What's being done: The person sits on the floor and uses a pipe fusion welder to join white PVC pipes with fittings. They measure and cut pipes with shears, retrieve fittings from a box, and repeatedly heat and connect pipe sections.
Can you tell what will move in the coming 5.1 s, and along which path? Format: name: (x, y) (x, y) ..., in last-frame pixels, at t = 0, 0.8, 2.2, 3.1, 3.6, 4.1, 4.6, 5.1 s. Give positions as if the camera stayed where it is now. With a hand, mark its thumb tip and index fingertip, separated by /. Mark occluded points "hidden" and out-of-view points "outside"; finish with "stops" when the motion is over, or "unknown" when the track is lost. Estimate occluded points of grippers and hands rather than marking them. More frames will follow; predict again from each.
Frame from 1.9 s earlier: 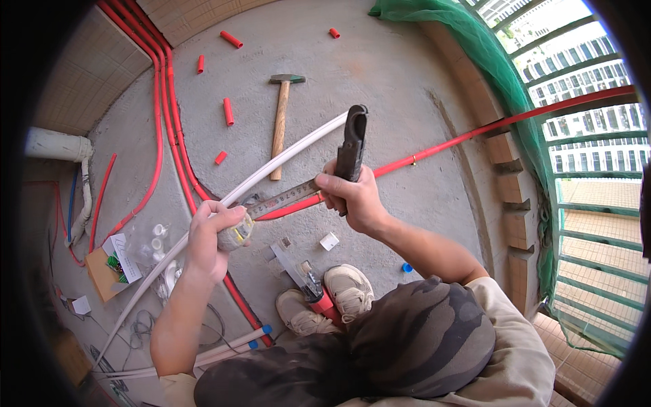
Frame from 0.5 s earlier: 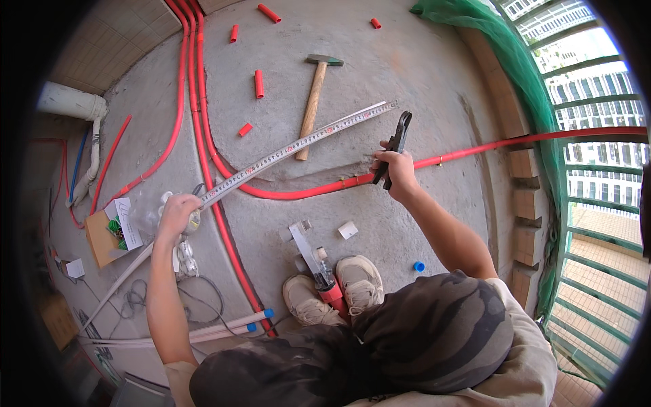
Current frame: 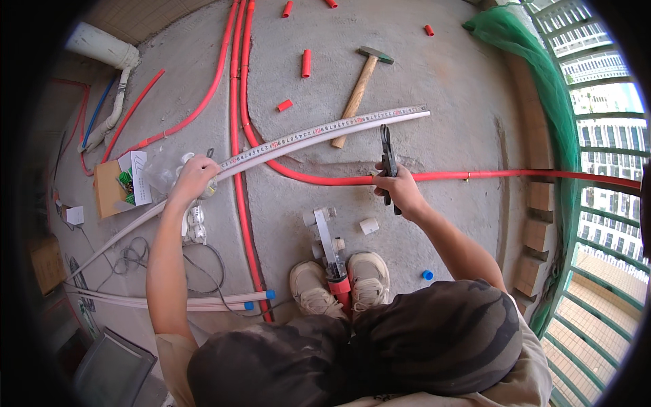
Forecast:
grey tape measure: (207, 187) (213, 192) (239, 128) stops
black pipe shears: (389, 166) (344, 177) (324, 136) (317, 130) (320, 129) (312, 125) (309, 126) (308, 121)
long white pipe: (183, 195) (181, 201) (196, 162) (194, 152) (195, 152) (192, 151) (202, 143) (212, 134)
left hand: (215, 167)/(213, 169) (223, 173)/(221, 175) (304, 118)/(304, 113) (300, 112)/(297, 107) (299, 113)/(298, 106) (291, 113)/(290, 105) (289, 110)/(289, 102) (284, 104)/(283, 102)
right hand: (374, 179)/(376, 169) (334, 196)/(343, 190) (314, 155)/(326, 142) (309, 149)/(325, 125) (310, 151)/(328, 127) (303, 145)/(319, 122) (303, 145)/(310, 133) (301, 139)/(312, 134)

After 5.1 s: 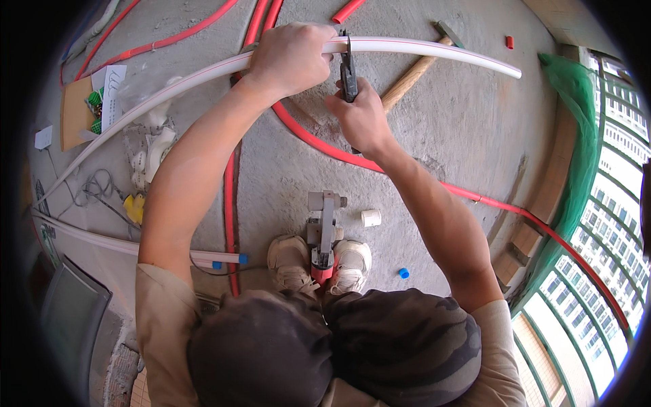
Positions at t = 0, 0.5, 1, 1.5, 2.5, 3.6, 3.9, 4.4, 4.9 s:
black pipe shears: (349, 81) (338, 74) (338, 71) (476, 136) (480, 142) stops
long white pipe: (219, 69) (224, 67) (138, 135) (95, 214) (119, 234) stops
short white pipe section: hidden hidden (463, 73) (463, 73) (248, 224) (230, 238) (234, 240) (237, 233) (239, 235)
white pipe coupling: (371, 218) (371, 218) (371, 218) (371, 218) hidden (376, 240) (348, 228) (348, 230) (348, 238)
left hand: (327, 49)/(325, 44) (320, 48)/(323, 39) (313, 81)/(314, 75) (180, 204)/(175, 201) (302, 229)/(305, 222) (263, 239)/(254, 224) (270, 243)/(257, 233) (278, 241)/(259, 235) (286, 245)/(264, 240)
right hand: (331, 99)/(343, 95) (325, 83)/(335, 92) (316, 93)/(328, 106) (469, 124)/(493, 110) (347, 225)/(352, 219) (374, 261)/(370, 239) (346, 244)/(343, 222) (347, 240)/(344, 226) (342, 253)/(340, 235)

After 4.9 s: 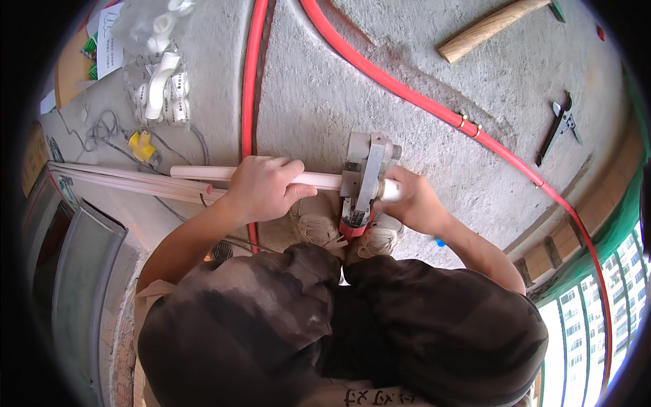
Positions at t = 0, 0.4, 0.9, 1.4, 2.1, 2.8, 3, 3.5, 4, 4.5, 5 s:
short white pipe section: (256, 176) (257, 176) (257, 171) (258, 170) (262, 170) (255, 179) (255, 178) (257, 178) (257, 173) (256, 173) (261, 159)
white pipe coupling: (391, 189) (392, 190) (392, 192) (389, 195) (385, 197) (398, 194) (397, 196) (396, 195) (392, 191) (389, 176) (390, 170)
left hand: (314, 192)/(289, 181) (315, 188)/(287, 183) (316, 189)/(293, 182) (319, 189)/(296, 183) (322, 191)/(297, 182) (331, 198)/(307, 189) (330, 199)/(306, 191) (327, 196)/(306, 188) (330, 195)/(306, 185) (332, 192)/(304, 178) (334, 183)/(307, 166)
right hand: (380, 208)/(382, 185) (384, 201)/(386, 188) (375, 210)/(374, 198) (380, 203)/(371, 185) (378, 203)/(372, 187) (390, 209)/(371, 190) (385, 206)/(373, 190) (387, 214)/(373, 197) (385, 202)/(370, 185) (386, 194)/(380, 189) (387, 196)/(385, 179)

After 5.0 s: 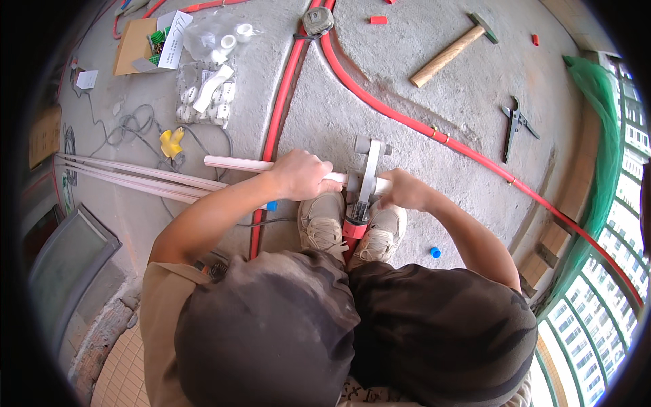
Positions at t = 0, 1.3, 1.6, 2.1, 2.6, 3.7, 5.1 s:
short white pipe section: (277, 169) (239, 173) (274, 147) (273, 157) (323, 148) (299, 154) (288, 157)
white pipe coupling: (382, 186) (388, 190) (387, 192) (387, 193) (443, 182) (424, 193) (435, 192)
red and grey pipe fusion welder: (363, 190) (373, 179) stops
left hand: (338, 188)/(315, 177) (289, 175)/(271, 177) (326, 156)/(309, 149) (315, 166)/(303, 158) (361, 175)/(362, 145) (361, 195)/(366, 153) (374, 191)/(375, 166)
right hand: (382, 205)/(379, 193) (384, 196)/(377, 189) (383, 200)/(378, 190) (382, 205)/(380, 185) (460, 189)/(429, 175) (409, 214)/(411, 174) (408, 216)/(422, 173)

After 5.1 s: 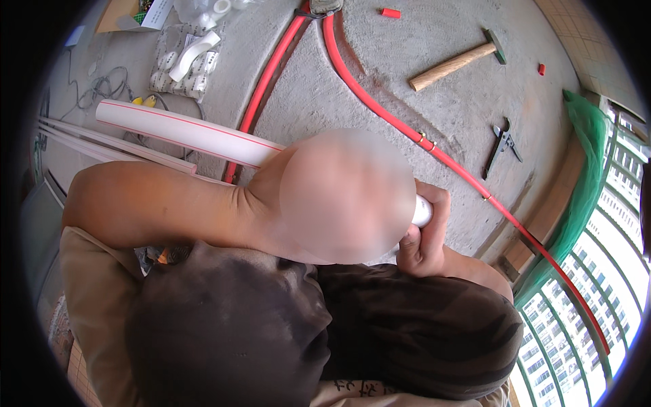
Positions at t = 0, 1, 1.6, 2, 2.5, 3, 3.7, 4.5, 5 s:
short white pipe section: (270, 156) hidden (347, 79) (198, 86) (238, 79) (229, 70) (225, 97) (256, 79) (320, 93)
white pipe coupling: (421, 211) (375, 181) (391, 163) (316, 162) (322, 162) (274, 132) (352, 180) (349, 190) (402, 160)
right hand: (390, 232)/(410, 189) (427, 219)/(380, 180) (452, 186)/(404, 144) (393, 186)/(393, 186) (380, 192)/(379, 186) (354, 186)/(379, 147) (319, 197)/(334, 178) (320, 216)/(326, 183) (429, 169)/(396, 164)

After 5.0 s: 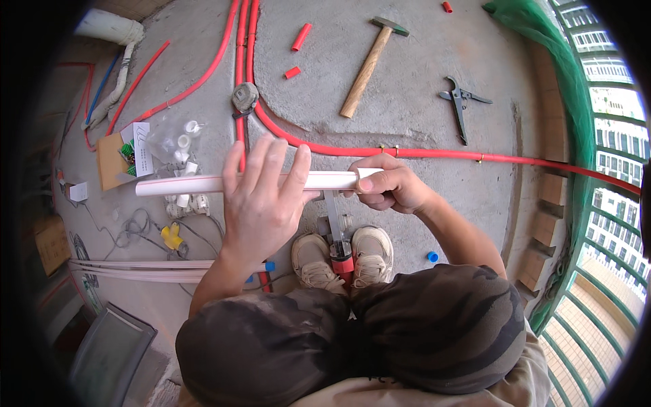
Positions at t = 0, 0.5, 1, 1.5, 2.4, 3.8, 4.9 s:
black pipe shears: (458, 102) (454, 102) (432, 92) (307, 83) (310, 75) (414, 77) (426, 95)
short white pipe section: (249, 183) (226, 161) (223, 152) (221, 101) (234, 90) (236, 130) (152, 255)
white pipe coupling: (369, 180) (273, 99) (258, 79) (310, 47) (319, 50) (400, 57) hidden
left hand: (307, 188)/(297, 158) (256, 139)/(253, 146) (238, 110)/(246, 112) (278, 66)/(274, 59) (290, 65)/(289, 49) (259, 113)/(256, 106) (168, 204)/(159, 203)
right hand: (363, 181)/(346, 191) (452, 130)/(471, 90) (436, 108)/(441, 112) (314, 105)/(314, 80) (305, 96)/(314, 86) (402, 92)/(420, 99) (341, 132)/(335, 122)

